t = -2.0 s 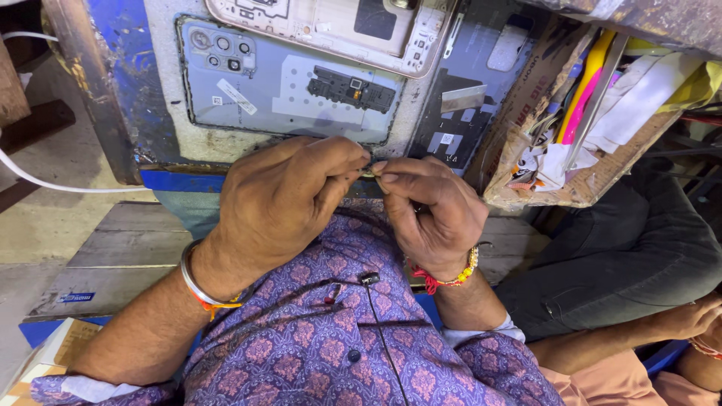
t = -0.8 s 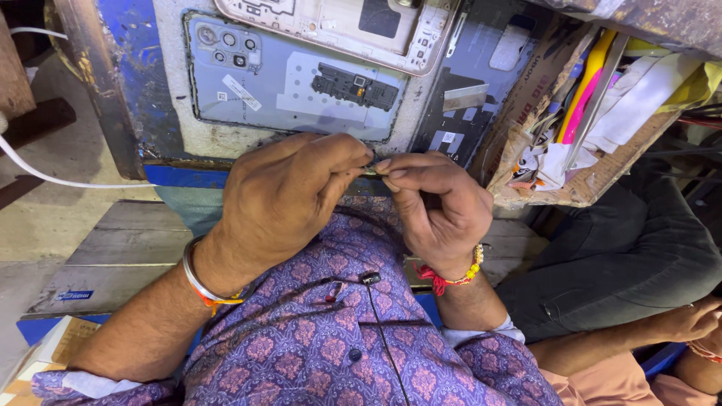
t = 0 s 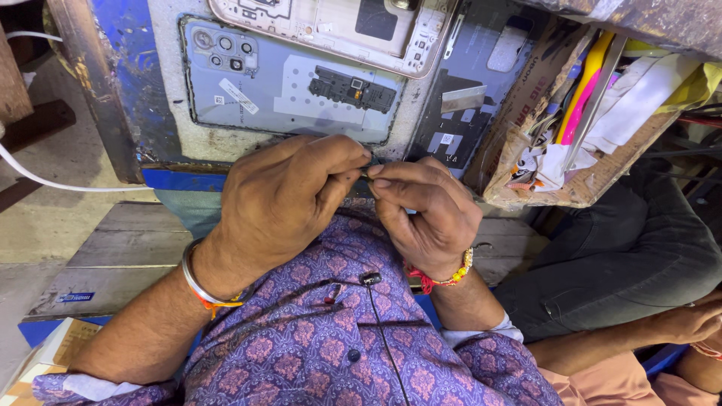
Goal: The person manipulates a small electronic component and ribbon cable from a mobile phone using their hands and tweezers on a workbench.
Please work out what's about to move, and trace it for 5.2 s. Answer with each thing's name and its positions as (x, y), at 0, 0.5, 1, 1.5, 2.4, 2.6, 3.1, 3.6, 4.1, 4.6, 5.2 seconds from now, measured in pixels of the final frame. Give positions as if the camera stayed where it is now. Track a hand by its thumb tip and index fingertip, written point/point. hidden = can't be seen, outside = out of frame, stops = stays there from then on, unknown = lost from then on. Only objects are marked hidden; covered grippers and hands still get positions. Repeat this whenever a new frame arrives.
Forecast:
small dark phone circuit board: (365, 171) (363, 172) (369, 167) (373, 166) (374, 167) (373, 163) (379, 191) (382, 184) (380, 179) (372, 183) (362, 195)
left hand: (362, 170)/(351, 146) (357, 165)/(347, 142) (361, 163)/(341, 142) (362, 167)/(346, 142) (363, 167)/(351, 140) (365, 174)/(349, 139) (357, 198)/(375, 171) (371, 190)/(368, 176) (369, 188)/(369, 172) (370, 184)/(354, 173) (364, 191)/(327, 183)
right hand: (372, 184)/(389, 187) (369, 179)/(389, 189) (377, 178)/(400, 193) (395, 179)/(418, 192) (382, 183)/(408, 194) (390, 186)/(410, 192) (413, 194)/(433, 194) (403, 199)/(425, 201) (398, 197)/(413, 198) (392, 191)/(407, 198) (391, 192)/(398, 200)

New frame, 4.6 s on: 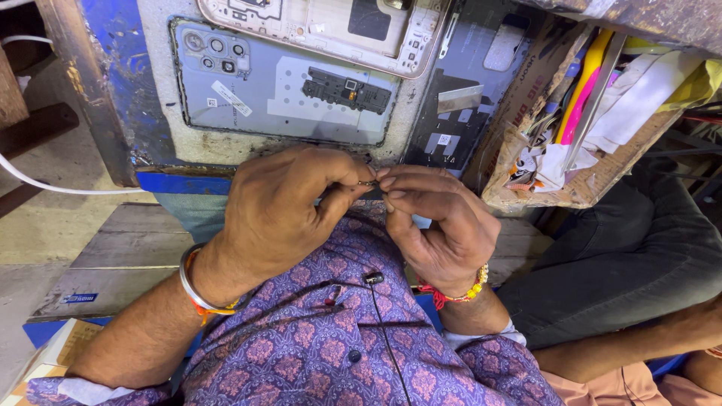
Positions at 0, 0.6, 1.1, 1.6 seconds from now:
small dark phone circuit board: (368, 184) (358, 196) (354, 211) (365, 218)
left hand: (367, 185)/(349, 173) (360, 191)/(321, 184) (364, 211)/(336, 181) (362, 231)/(359, 187)
right hand: (389, 191)/(404, 198) (387, 192)/(394, 200) (393, 212)/(372, 215) (405, 225)/(398, 232)

